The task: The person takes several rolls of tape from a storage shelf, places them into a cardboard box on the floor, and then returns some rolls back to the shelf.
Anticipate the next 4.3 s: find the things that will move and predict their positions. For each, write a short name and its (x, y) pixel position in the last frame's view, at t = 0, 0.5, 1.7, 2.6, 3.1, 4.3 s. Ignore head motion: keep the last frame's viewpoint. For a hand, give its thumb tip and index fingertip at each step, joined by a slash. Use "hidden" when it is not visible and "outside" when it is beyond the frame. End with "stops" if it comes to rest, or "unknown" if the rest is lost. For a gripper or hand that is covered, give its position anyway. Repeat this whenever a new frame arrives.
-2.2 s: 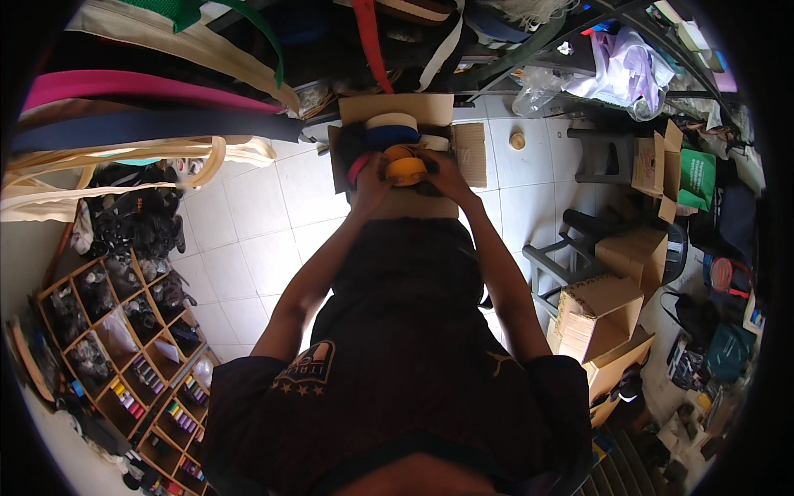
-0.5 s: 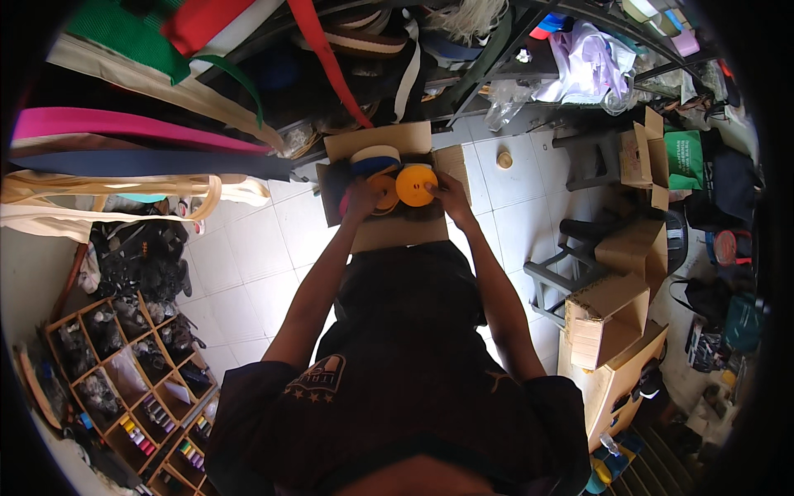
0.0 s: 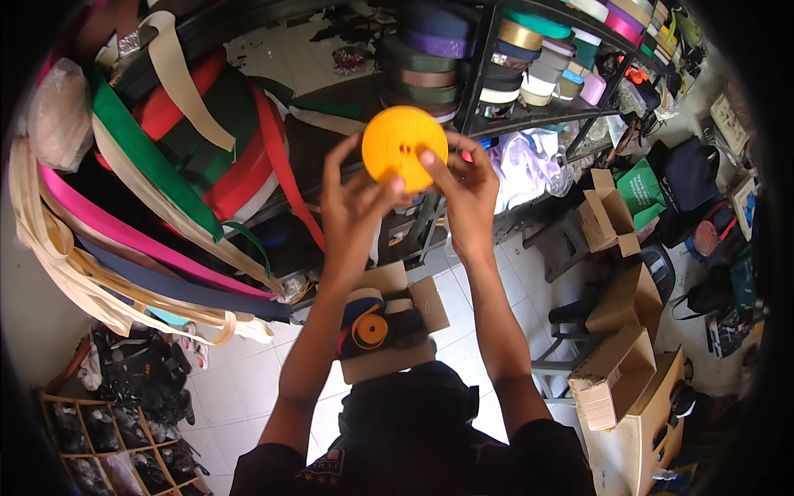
yellow webbing roll: (404, 149) (425, 9) hidden hidden hidden hidden
left hand: (397, 175)/(361, 138) outside/(393, 2) (432, 27)/(411, 10) (357, 366)/(356, 363) (360, 362)/(359, 361) (353, 293)/(343, 280)
right hand: (427, 155)/(441, 135) (468, 117)/(475, 100) (505, 89)/(509, 77) (371, 334)/(380, 318) (409, 312)/(411, 296) (417, 314)/(412, 298)

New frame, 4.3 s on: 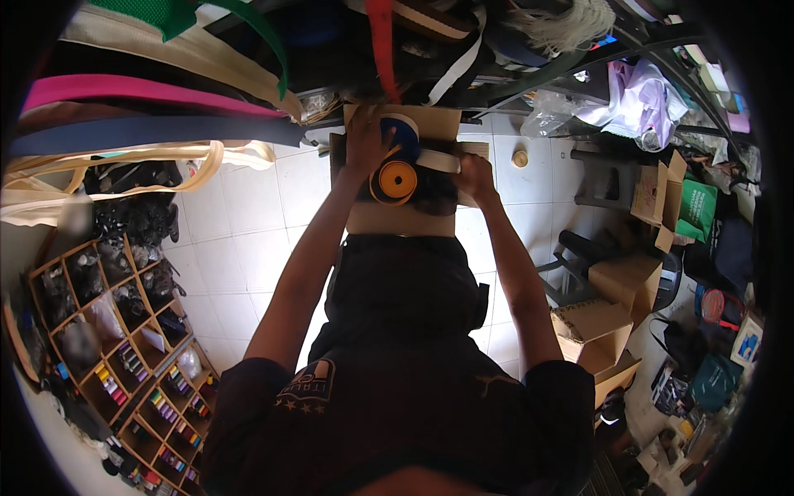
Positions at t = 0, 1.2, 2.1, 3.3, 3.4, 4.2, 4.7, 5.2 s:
white webbing roll: (438, 162) (557, 39) (561, 226) (635, 68) (609, 10) outside outside hidden
blue webbing roll: (397, 140) (398, 157) stops
left hand: (391, 126)/(383, 107) outside (549, 204)/(566, 134) (557, 26)/outside outside unknown
right hand: (454, 175)/(455, 154) (640, 86)/(623, 59) (549, 206)/(569, 144) (680, 93)/(670, 84) (657, 48)/(651, 42) outside outside (444, 172)/(450, 160)

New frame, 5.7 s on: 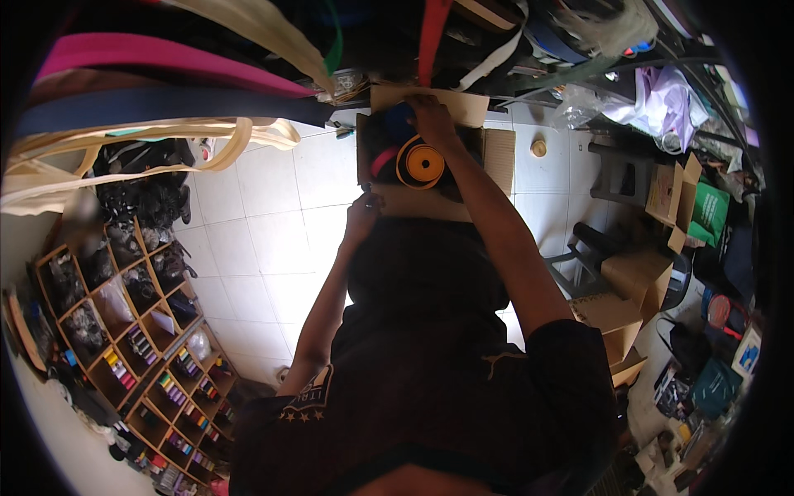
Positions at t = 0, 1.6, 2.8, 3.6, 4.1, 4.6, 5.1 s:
blue webbing roll: (398, 122) hidden (674, 138) (699, 112) hidden hidden hidden

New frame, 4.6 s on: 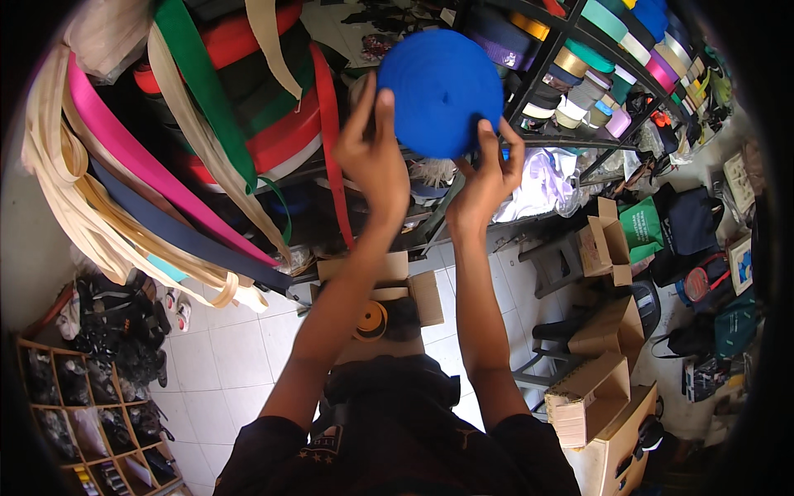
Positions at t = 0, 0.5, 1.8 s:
blue webbing roll: (439, 94) (421, 92) (422, 97)
left hand: (396, 95)/(380, 80) (388, 72)/(380, 71) (410, 68)/(407, 58)
right hand: (496, 126)/(507, 123) (433, 120)/(448, 120) (402, 120)/(470, 102)

